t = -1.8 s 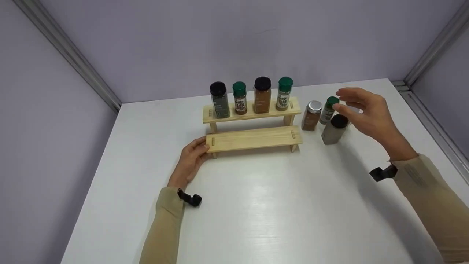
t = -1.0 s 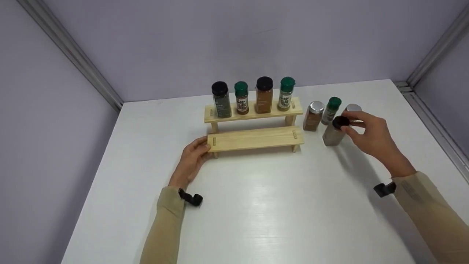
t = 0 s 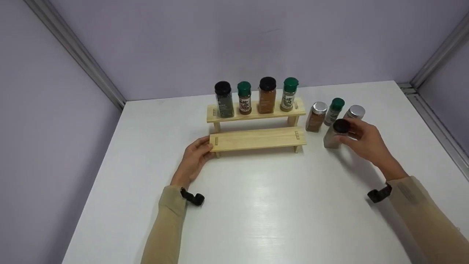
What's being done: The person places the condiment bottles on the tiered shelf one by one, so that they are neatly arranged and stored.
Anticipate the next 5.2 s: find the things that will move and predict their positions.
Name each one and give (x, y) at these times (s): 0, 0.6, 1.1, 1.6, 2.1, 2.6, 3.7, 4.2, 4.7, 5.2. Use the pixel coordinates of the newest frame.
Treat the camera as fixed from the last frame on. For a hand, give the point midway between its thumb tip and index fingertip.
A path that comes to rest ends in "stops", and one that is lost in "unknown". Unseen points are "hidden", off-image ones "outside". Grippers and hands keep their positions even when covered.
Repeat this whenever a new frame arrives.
black-capped bottle of grey spice: (336, 134) (337, 129) (325, 123) (303, 119) (277, 117) (255, 118) (228, 131) stops
right hand: (337, 128) (337, 125) (325, 117) (303, 113) (277, 111) (253, 112) (226, 124) (224, 126) (233, 120) (255, 121)

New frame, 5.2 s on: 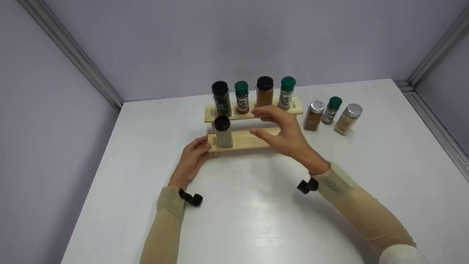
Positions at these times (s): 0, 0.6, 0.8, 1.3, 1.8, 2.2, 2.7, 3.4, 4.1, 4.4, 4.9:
silver-capped bottle of beige spice: (348, 120) (348, 120) (348, 120) (348, 120) (347, 118) (348, 119) (349, 117) (358, 105) (321, 105) (296, 108) (267, 114)
right hand: (253, 121) (299, 110) (311, 104) (343, 101) (349, 111) (347, 113) (351, 110) (356, 98) (319, 100) (294, 103) (265, 110)

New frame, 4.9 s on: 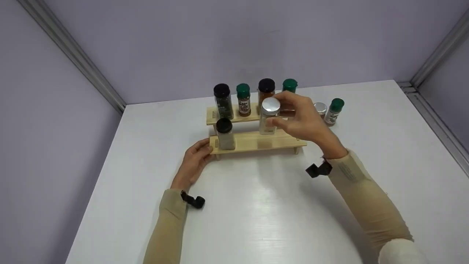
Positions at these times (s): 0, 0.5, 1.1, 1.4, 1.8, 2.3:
silver-capped bottle of beige spice: (269, 117) (253, 123) (248, 130) stops
right hand: (267, 112) (252, 118) (247, 126) (246, 126) (245, 125) (260, 117)

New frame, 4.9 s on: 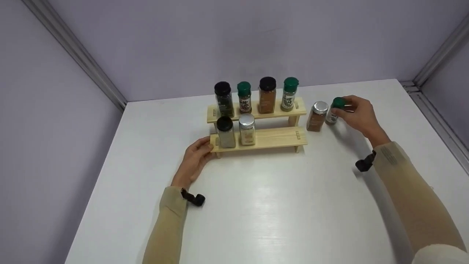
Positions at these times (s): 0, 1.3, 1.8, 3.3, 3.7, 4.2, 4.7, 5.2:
small green-capped spice bottle: (335, 111) (340, 100) (322, 103) (277, 122) (273, 126) stops
right hand: (334, 105) (339, 95) (321, 99) (275, 118) (272, 122) (268, 124) (269, 125) (277, 122)

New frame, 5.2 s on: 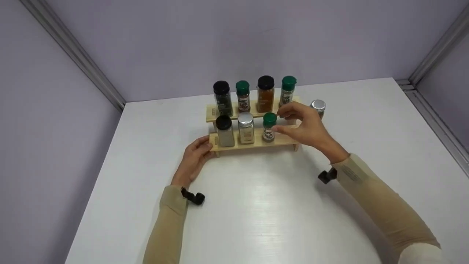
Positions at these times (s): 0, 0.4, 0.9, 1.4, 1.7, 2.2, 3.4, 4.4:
silver-capped bottle of brown spice: (317, 109) (317, 109) (317, 109) (317, 109) (314, 114) (314, 114) (318, 111) (307, 116)
right hand: (276, 121) (293, 115) (312, 104) (316, 104) (314, 107) (312, 110) (316, 107) (304, 112)

